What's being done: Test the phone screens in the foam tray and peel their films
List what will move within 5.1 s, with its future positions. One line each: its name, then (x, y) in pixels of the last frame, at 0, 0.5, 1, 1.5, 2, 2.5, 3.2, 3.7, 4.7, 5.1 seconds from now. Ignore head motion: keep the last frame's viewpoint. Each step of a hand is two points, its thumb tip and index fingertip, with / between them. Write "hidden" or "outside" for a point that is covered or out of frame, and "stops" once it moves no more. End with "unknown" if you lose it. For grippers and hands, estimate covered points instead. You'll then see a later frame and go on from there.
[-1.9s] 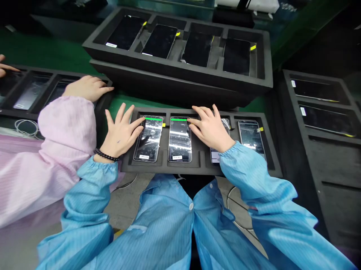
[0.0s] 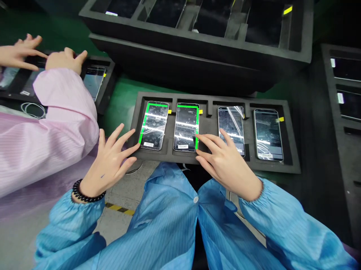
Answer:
left hand: (134, 155)/(142, 148) (130, 156)/(140, 152) (144, 163)/(158, 146) (139, 162)/(154, 145) (150, 168)/(162, 147) (137, 153)/(143, 145) (145, 161)/(155, 148) (149, 164)/(164, 143) (153, 155)/(163, 142) (160, 123)/(166, 114)
right hand: (197, 156)/(197, 155) (200, 156)/(197, 156) (179, 158)/(176, 151) (200, 156)/(198, 153) (212, 151)/(202, 146) (216, 148)/(206, 143) (218, 147)/(207, 143) (222, 147)/(209, 141) (220, 145)/(209, 140) (220, 144)/(209, 140)

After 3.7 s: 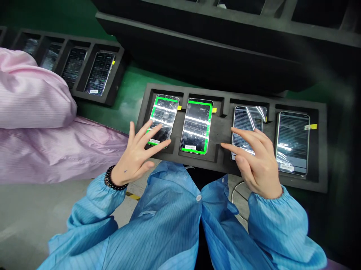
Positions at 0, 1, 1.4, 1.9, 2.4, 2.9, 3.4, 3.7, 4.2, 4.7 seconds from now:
left hand: (154, 165)/(171, 143) (158, 155)/(170, 141) (168, 120)/(176, 110) (174, 116)/(178, 106) (172, 117)/(178, 107) (166, 144)/(176, 130) (159, 163)/(170, 147) (158, 165)/(167, 148) (152, 163)/(166, 149) (131, 149)/(149, 127)
right hand: (236, 154)/(221, 145) (234, 151)/(220, 144) (234, 150)/(221, 144) (234, 150)/(221, 144) (233, 150)/(221, 145) (197, 113)/(194, 106) (188, 128)/(186, 121) (180, 159)/(183, 154) (215, 122)/(207, 119) (219, 108)/(215, 108)

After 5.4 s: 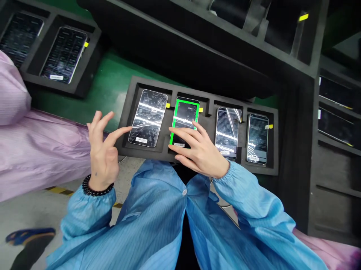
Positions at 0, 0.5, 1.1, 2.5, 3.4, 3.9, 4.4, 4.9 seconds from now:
left hand: (113, 148)/(130, 126) (113, 149)/(131, 127) (115, 146)/(131, 124) (122, 131)/(130, 111) (122, 130)/(129, 111) (120, 131)/(128, 112) stops
right hand: (175, 155)/(170, 149) (179, 152)/(174, 147) (173, 148)/(160, 117) (189, 131)/(187, 126) (186, 104)/(179, 101) (190, 125)/(183, 118) (195, 153)/(193, 146) (208, 147)/(200, 146)

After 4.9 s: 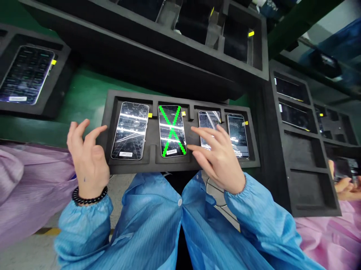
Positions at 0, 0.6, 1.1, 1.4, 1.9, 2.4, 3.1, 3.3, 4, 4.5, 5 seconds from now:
left hand: (98, 148)/(104, 126) (87, 145)/(101, 128) (87, 144)/(102, 128) (87, 144)/(103, 129) (86, 145)/(102, 128) (86, 144)/(104, 128) (85, 144)/(104, 129) (88, 145)/(103, 128) (135, 125)/(139, 109) (127, 125)/(127, 104) (131, 143)/(124, 119)
right hand: (192, 150)/(186, 150) (147, 110)/(147, 108) (136, 128)/(138, 124) (124, 144)/(128, 138) (116, 137)/(116, 134) (125, 112)/(126, 109) (132, 161)/(141, 163) (141, 144)/(147, 151) (185, 115)/(178, 116) (197, 117)/(191, 109) (190, 155)/(185, 140)

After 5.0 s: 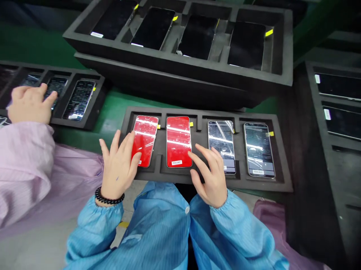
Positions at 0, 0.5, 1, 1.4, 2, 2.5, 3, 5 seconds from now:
smartphone with yellow-tabbed screen film: (179, 141) (179, 141) (179, 141) (179, 141) (179, 141) (179, 141) (179, 141) (213, 194)
left hand: (139, 152)/(136, 131) (121, 167)/(124, 143) (128, 188)/(132, 159) (128, 190)/(134, 162) (128, 189)/(134, 163) (130, 185)/(134, 159) (137, 169)/(144, 143) (202, 184)/(233, 198)
right hand: (194, 168)/(187, 152) (199, 168)/(192, 153) (178, 176)/(171, 160) (176, 178)/(171, 159) (175, 178)/(171, 158) (176, 177)/(170, 158) (189, 153)/(184, 139) (279, 192)/(273, 203)

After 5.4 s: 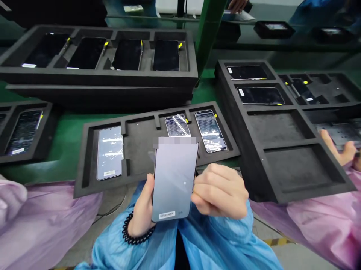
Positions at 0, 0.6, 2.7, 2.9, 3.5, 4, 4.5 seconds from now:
smartphone with yellow-tabbed screen film: (110, 153) (110, 153) (110, 153) (111, 151) (77, 164) (164, 180) hidden
smartphone with yellow-tabbed screen film: (174, 181) (175, 176) (146, 142) stops
left hand: (152, 172)/(179, 174) (158, 171)/(185, 166) (128, 147)/(119, 138) (128, 148)/(113, 144) (79, 145)/(94, 134) (143, 158)/(182, 165) unknown
right hand: (190, 197)/(191, 197) (183, 184)/(188, 188) (217, 137)/(207, 136) (213, 136)/(204, 136) (206, 136)/(202, 137) (183, 151)/(183, 157) (178, 208)/(183, 203)

